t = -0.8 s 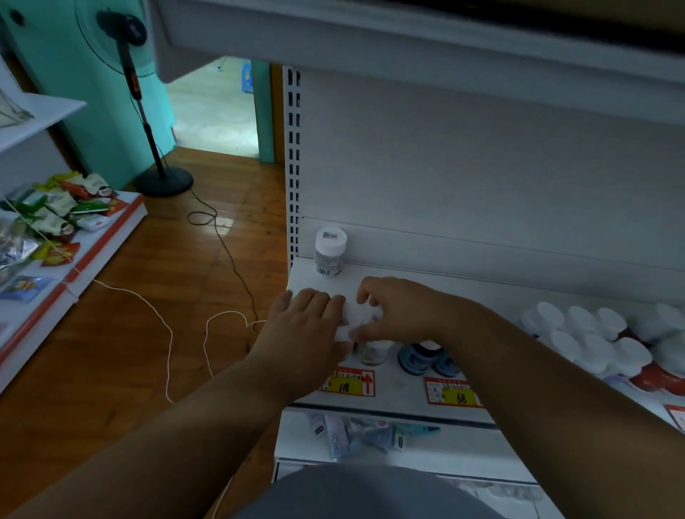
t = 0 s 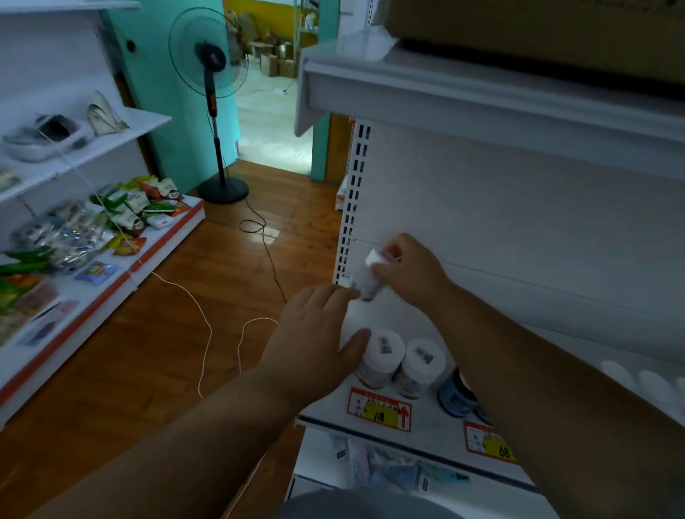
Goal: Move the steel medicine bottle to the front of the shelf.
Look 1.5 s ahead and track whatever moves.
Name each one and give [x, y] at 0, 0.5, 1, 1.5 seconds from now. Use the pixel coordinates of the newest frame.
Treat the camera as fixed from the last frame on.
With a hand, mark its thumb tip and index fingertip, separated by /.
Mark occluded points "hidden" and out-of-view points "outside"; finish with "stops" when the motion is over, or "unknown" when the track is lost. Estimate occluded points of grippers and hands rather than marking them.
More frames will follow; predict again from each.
white medicine bottle with gold and blue label: [370, 275] [412, 302] [400, 299] [358, 300]
left hand: [371, 329]/[361, 288] [408, 331]/[381, 281] [399, 337]/[373, 291] [385, 393]/[390, 342]
right hand: [375, 266]/[384, 254] [409, 236]/[422, 262] [386, 236]/[425, 253] [332, 267]/[366, 265]

